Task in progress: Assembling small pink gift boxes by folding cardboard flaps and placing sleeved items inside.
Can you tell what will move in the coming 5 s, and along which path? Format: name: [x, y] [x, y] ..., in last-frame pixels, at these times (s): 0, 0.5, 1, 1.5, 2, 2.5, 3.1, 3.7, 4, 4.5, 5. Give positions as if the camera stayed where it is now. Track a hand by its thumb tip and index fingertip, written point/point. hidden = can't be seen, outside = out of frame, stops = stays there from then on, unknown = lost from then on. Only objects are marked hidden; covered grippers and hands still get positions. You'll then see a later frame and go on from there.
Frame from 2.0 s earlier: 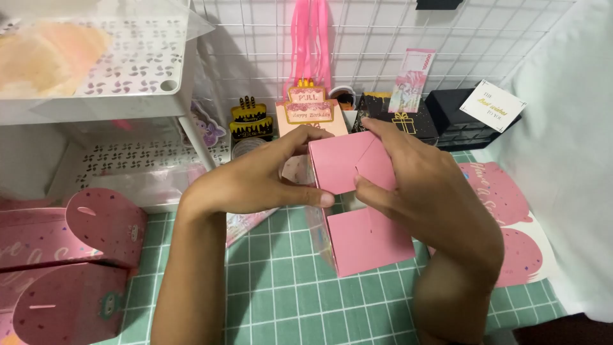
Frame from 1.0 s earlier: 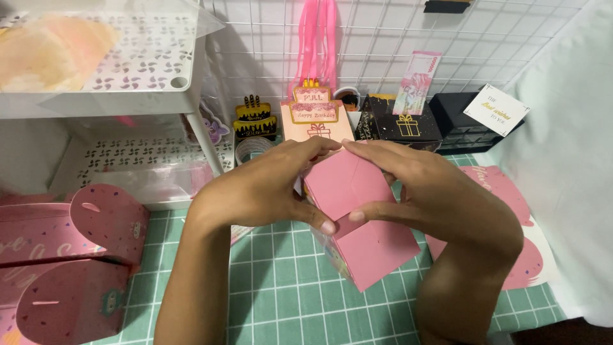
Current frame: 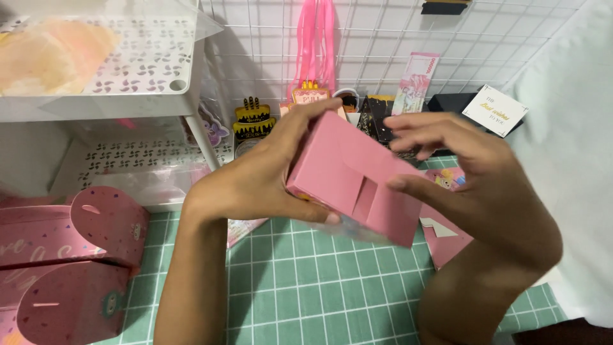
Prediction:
pink cardboard gift box: [354, 180] [360, 145] [360, 141] [356, 150] [352, 150] [340, 152] [337, 166] [331, 165] [330, 173] [322, 174] [314, 176]
left hand: [333, 222]/[338, 101] [348, 196]/[325, 85] [340, 196]/[323, 85] [344, 219]/[344, 105] [354, 204]/[338, 105] [343, 194]/[325, 110] [344, 196]/[321, 151] [332, 216]/[285, 175] [333, 230]/[296, 180] [320, 219]/[296, 154] [311, 226]/[272, 180]
right hand: [392, 183]/[394, 150] [333, 236]/[382, 172] [325, 214]/[384, 170] [369, 172]/[401, 187] [380, 176]/[388, 182] [338, 172]/[375, 176] [330, 197]/[362, 191] [362, 192]/[356, 190] [310, 245]/[353, 202] [318, 208]/[339, 174] [317, 209]/[323, 160]

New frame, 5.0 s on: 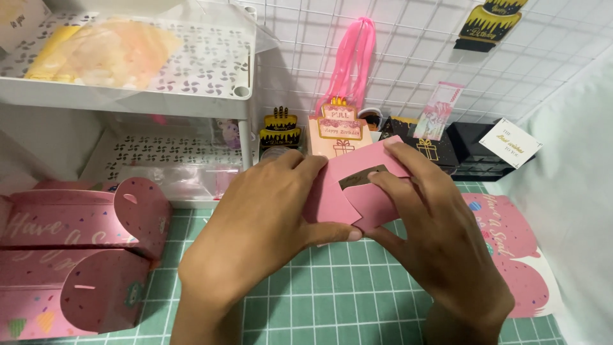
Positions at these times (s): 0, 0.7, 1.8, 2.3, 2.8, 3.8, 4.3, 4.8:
pink cardboard gift box: [361, 190] [365, 195] [378, 201] [380, 202] [384, 200] [382, 211] [388, 208] [399, 190]
left hand: [354, 236]/[318, 190] [343, 229]/[324, 200] [345, 228]/[362, 233] [357, 228]/[351, 236] [346, 231]/[360, 240] [373, 230]/[395, 152] [386, 231]/[407, 151] [401, 190]/[398, 139]
right hand: [360, 221]/[375, 176] [389, 194]/[379, 202] [401, 222]/[382, 234] [406, 235]/[393, 251] [397, 232]/[387, 235] [410, 230]/[423, 187] [399, 254]/[427, 193] [439, 215]/[429, 178]

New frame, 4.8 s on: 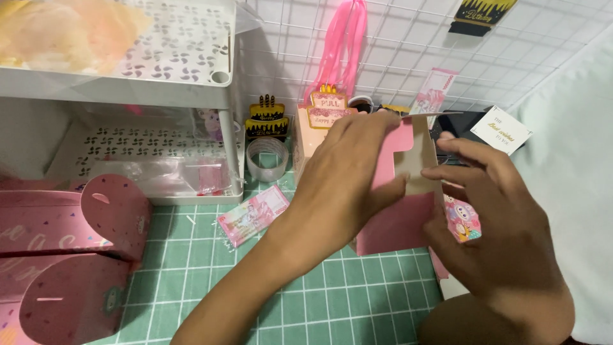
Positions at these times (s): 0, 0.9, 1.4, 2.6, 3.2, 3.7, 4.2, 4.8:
pink cardboard gift box: [397, 184] [434, 186] [443, 186] [424, 178] [417, 178] [419, 178] [423, 177] [432, 177]
left hand: [399, 183]/[397, 129] [384, 161]/[401, 127] [389, 148]/[390, 149] [409, 156]/[393, 140] [406, 139]/[389, 142] [406, 130]/[393, 138] [390, 129]/[378, 145] [388, 125]/[374, 141]
right hand: [440, 210]/[430, 171] [468, 186]/[462, 157] [470, 174]/[492, 170] [426, 184]/[415, 192] [430, 189]/[419, 209] [426, 188]/[415, 200] [413, 206]/[426, 180] [501, 188]/[499, 198]

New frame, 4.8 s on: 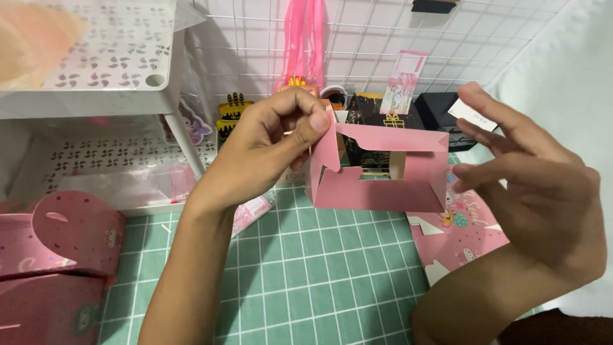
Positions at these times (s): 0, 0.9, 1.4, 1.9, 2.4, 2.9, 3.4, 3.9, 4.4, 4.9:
pink cardboard gift box: [378, 167] [368, 164] [368, 170] [364, 180] [358, 180] [357, 181] [350, 174] [346, 174] [360, 157] [365, 157]
left hand: [326, 116]/[318, 134] [333, 124]/[322, 135] [355, 159]/[337, 159] [351, 164]/[331, 171] [351, 160]/[346, 144] [355, 165]/[330, 172] [337, 158]/[323, 172] [315, 176]/[318, 187] [385, 244]/[343, 162] [347, 167]/[362, 163]
right hand: [457, 172]/[455, 183] [356, 173]/[366, 183] [360, 157]/[384, 183] [401, 154]/[371, 138] [394, 156]/[365, 141] [402, 161]/[372, 174] [357, 186]/[365, 199] [368, 177]/[361, 193] [374, 169]/[371, 171] [395, 165]/[379, 175]

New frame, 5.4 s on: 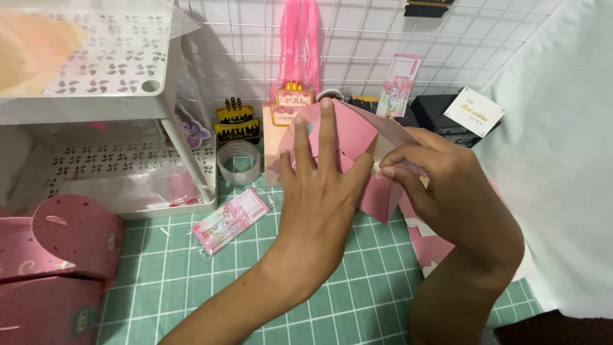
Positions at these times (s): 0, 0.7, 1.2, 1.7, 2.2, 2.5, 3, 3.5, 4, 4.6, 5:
pink cardboard gift box: [358, 160] [368, 185] [332, 240] [330, 239] [335, 237] [338, 233] [350, 235] [359, 231] [351, 226] [347, 228] [340, 230]
left hand: [328, 191]/[362, 161] [327, 228]/[349, 187] [300, 272]/[338, 229] [300, 267]/[338, 223] [313, 264]/[343, 222] [315, 252]/[342, 222] [337, 244]/[355, 221] [355, 327]/[350, 166] [358, 307]/[333, 186] [343, 310]/[325, 189] [335, 311]/[320, 196]
right hand: [391, 164]/[388, 175] [400, 243]/[413, 130] [380, 257]/[351, 210] [359, 248]/[340, 205] [359, 236]/[349, 208] [354, 227]/[349, 202] [371, 234]/[360, 202] [369, 230]/[359, 204] [361, 225]/[353, 198] [344, 217]/[339, 208] [361, 217]/[342, 186]

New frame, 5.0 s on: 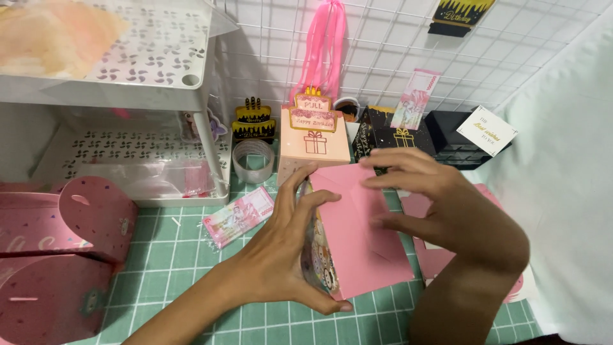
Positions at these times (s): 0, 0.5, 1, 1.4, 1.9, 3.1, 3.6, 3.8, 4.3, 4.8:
pink cardboard gift box: [356, 232] [351, 231] [328, 212] [322, 255] [320, 263] [338, 235] [347, 246] [348, 242] [351, 235] [347, 237]
left hand: [346, 311]/[340, 198] [342, 294]/[336, 192] [266, 166]/[318, 159] [271, 197]/[298, 205] [267, 215]/[306, 220] [300, 229]/[296, 197] [289, 258]/[293, 202] [291, 253]/[292, 201] [330, 287]/[296, 200] [335, 274]/[298, 207]
right hand: [378, 221]/[362, 190] [409, 317]/[351, 199] [417, 315]/[373, 152] [437, 269]/[369, 167] [377, 334]/[346, 218] [321, 242]/[342, 255] [323, 265]/[339, 266] [309, 261]/[314, 264] [352, 254]/[353, 259] [324, 240]/[336, 249]

